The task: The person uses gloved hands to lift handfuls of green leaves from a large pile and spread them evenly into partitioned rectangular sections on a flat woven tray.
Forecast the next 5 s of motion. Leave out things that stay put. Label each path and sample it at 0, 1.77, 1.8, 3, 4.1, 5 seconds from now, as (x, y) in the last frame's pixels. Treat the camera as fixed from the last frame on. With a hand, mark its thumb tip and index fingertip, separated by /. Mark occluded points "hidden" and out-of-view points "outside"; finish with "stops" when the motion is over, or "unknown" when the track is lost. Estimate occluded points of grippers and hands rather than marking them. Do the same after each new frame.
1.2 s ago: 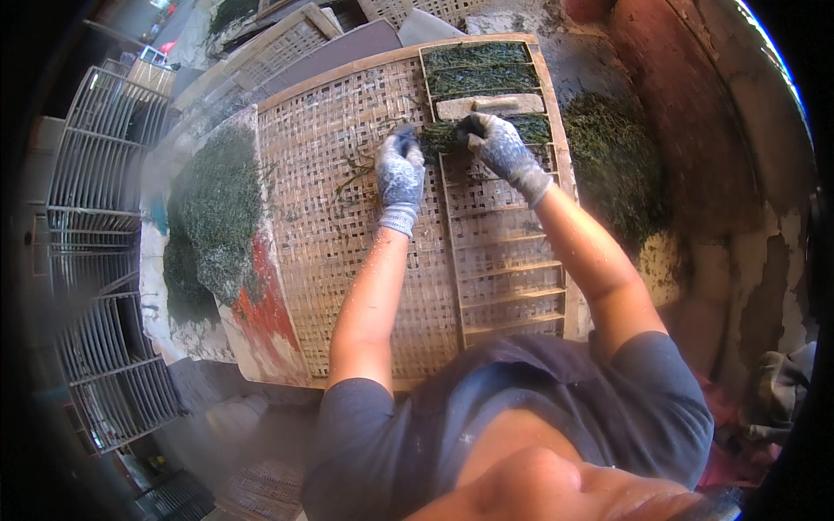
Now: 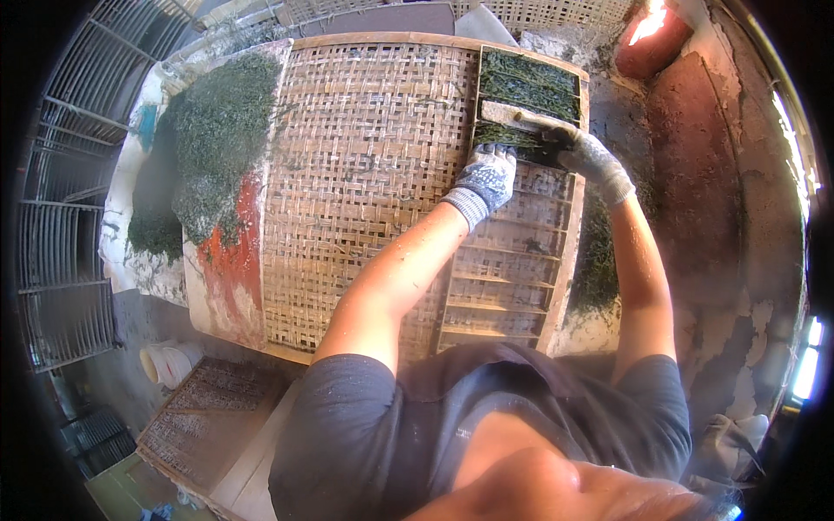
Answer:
wooden press block with handle: (528, 120) (530, 148) stops
bunch of long green leaves: hidden hidden hidden (641, 196) (773, 229) (788, 247)
left hand: (506, 173)/(503, 160) (520, 209)/(524, 174) (526, 223)/(530, 186) (493, 232)/(502, 201) (556, 230)/(567, 195) (720, 290)/(726, 230)
right hand: (557, 157)/(534, 129) (612, 207)/(638, 188) (621, 216)/(649, 201) (646, 212)/(651, 192) unknown

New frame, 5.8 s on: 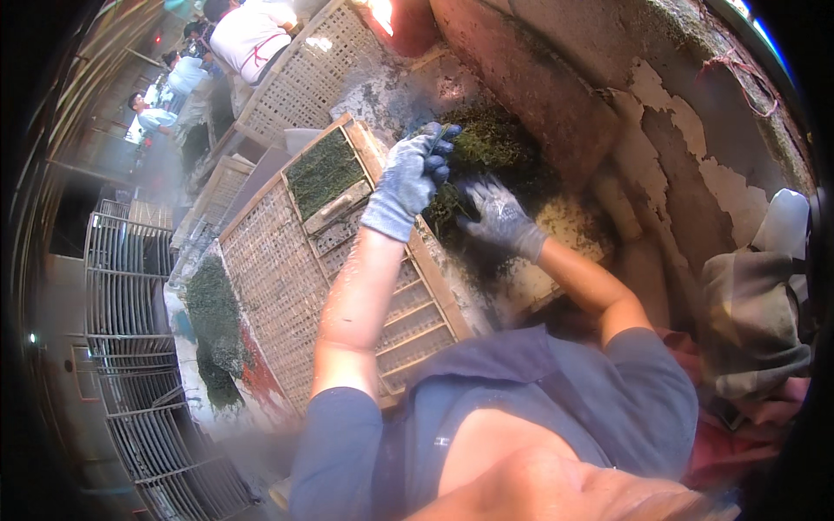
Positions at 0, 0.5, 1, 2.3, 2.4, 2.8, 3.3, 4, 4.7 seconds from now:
bunch of long green leaves: (450, 182) (432, 124) (405, 78) (353, 225) (345, 229) stops
handful of chopped green leaves: hidden hidden hidden hidden hidden hidden hidden (234, 338) (215, 323)
left hand: (432, 130)/(448, 130) (396, 75)/(423, 79) outside/(403, 0) (312, 245)/(302, 234) (341, 249)/(321, 231) (355, 248)/(337, 233) (253, 364)/(250, 371) (245, 332)/(241, 336) (213, 325)/(206, 323)
right hand: (467, 221)/(465, 182) (439, 197)/(429, 166) (430, 158)/(425, 114) (386, 201)/(398, 189) (367, 203)/(379, 188) (421, 158)/(427, 154) (357, 243)/(348, 230) (368, 234)/(359, 224) (354, 242)/(347, 230)

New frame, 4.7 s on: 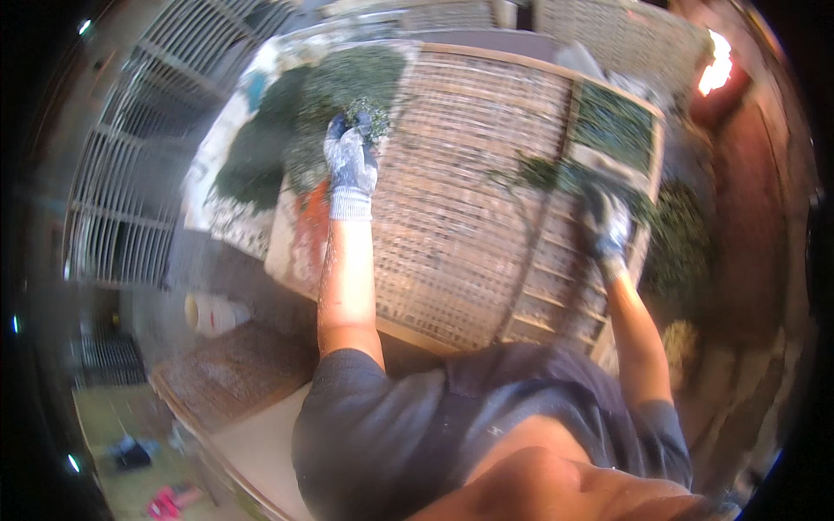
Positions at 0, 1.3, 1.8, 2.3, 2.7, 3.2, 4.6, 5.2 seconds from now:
bunch of long green leaves: (593, 185) (596, 189) (595, 183) (568, 183) (574, 182) (582, 184) (595, 182) (595, 188)
left hand: (362, 121)/(355, 109) (586, 210)/(596, 183) (587, 213)/(598, 185) (603, 227)/(605, 209) (613, 228)/(610, 219) (532, 212)/(541, 194) (579, 214)/(590, 192) (579, 207)/(588, 174)
right hand: (589, 203)/(592, 188) (623, 199)/(629, 198) (611, 228)/(610, 199) (613, 195)/(615, 181) (627, 176)/(621, 169) (595, 215)/(595, 213) (604, 217)/(600, 181) (598, 192)/(596, 177)

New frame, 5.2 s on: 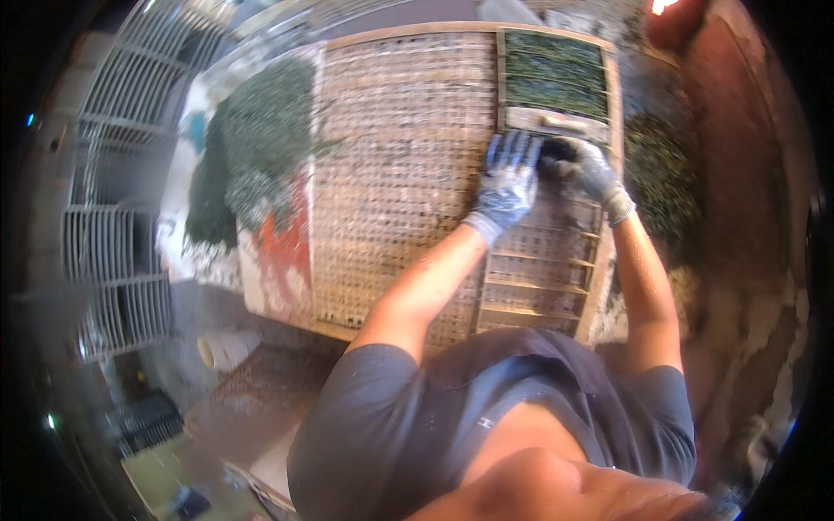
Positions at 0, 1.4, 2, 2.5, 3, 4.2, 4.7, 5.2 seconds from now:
bunch of long green leaves: hidden hidden hidden (646, 166) (719, 163) (796, 220) (707, 240) (748, 240)
left hand: (533, 175)/(535, 138) (315, 187)/(286, 171) (558, 257)/(568, 221) (552, 253)/(566, 217) (547, 253)/(560, 218) (740, 232)/(743, 212) (709, 182)/(710, 198) (749, 176)/(744, 190)
right hand: (551, 154)/(548, 137) (652, 208)/(671, 192) (624, 206)/(628, 164) (651, 192)/(650, 171) (725, 148)/(725, 130) (778, 190)/(784, 151) (648, 273)/(653, 248) (670, 208)/(673, 185)

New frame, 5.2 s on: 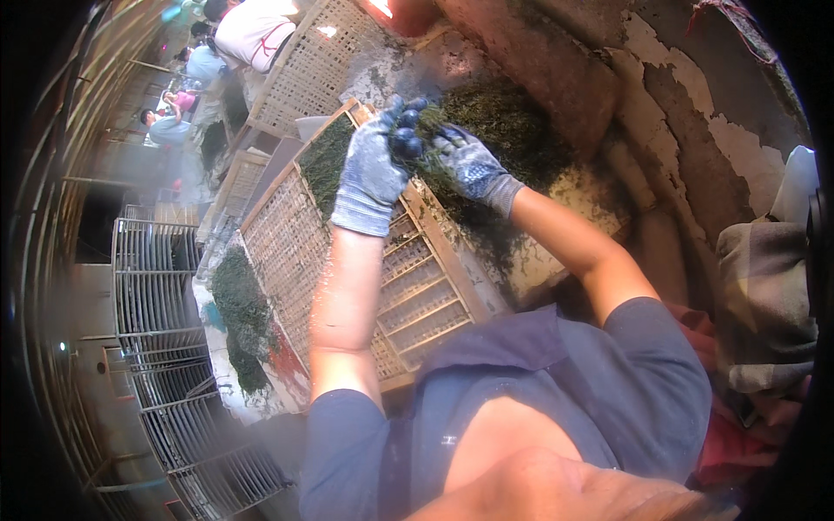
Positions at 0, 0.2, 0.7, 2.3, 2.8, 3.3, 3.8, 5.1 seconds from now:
bunch of long green leaves: (430, 137) (381, 95) (424, 184) (360, 232) (370, 226) (364, 227) (351, 245) (373, 226)
handful of chopped green leaves: hidden hidden hidden hidden (244, 315) (194, 336) (323, 234) hidden
left hand: (390, 100)/(417, 103) (316, 47)/(350, 41) (429, 207)/(447, 208) (285, 329)/(280, 332) (246, 311)/(245, 312) (189, 341)/(180, 338) (309, 244)/(301, 225) (272, 300)/(270, 299)
right hand: (441, 168)/(427, 151) (491, 194)/(475, 174) (451, 194)/(429, 157) (378, 234)/(377, 222) (392, 228)/(389, 218) (385, 228)/(384, 218) (336, 228)/(332, 219) (406, 203)/(407, 192)

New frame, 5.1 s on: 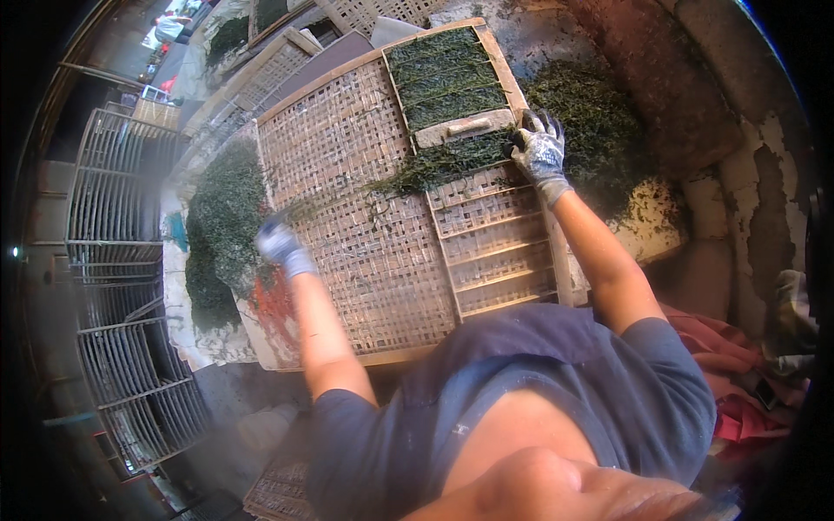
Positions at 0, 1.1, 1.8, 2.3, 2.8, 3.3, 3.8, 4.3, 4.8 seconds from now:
bunch of long green leaves: (453, 159) (464, 153) (453, 158) (469, 152) (457, 155) (440, 164) (453, 158) (426, 177) (457, 158)
left hand: (277, 219)/(274, 218) (458, 185)/(459, 156) (496, 178)/(492, 142) (512, 178)/(500, 162) (438, 186)/(437, 171) (402, 168)/(396, 173) (423, 179)/(415, 184) (478, 187)/(473, 177) (478, 193)/(474, 183)
right hand: (507, 146)/(511, 136) (508, 141)/(516, 129) (535, 156)/(523, 119) (435, 180)/(434, 175) (488, 164)/(475, 141) (474, 181)/(458, 173) (487, 174)/(462, 174) (423, 163)/(402, 149) (458, 165)/(441, 154)

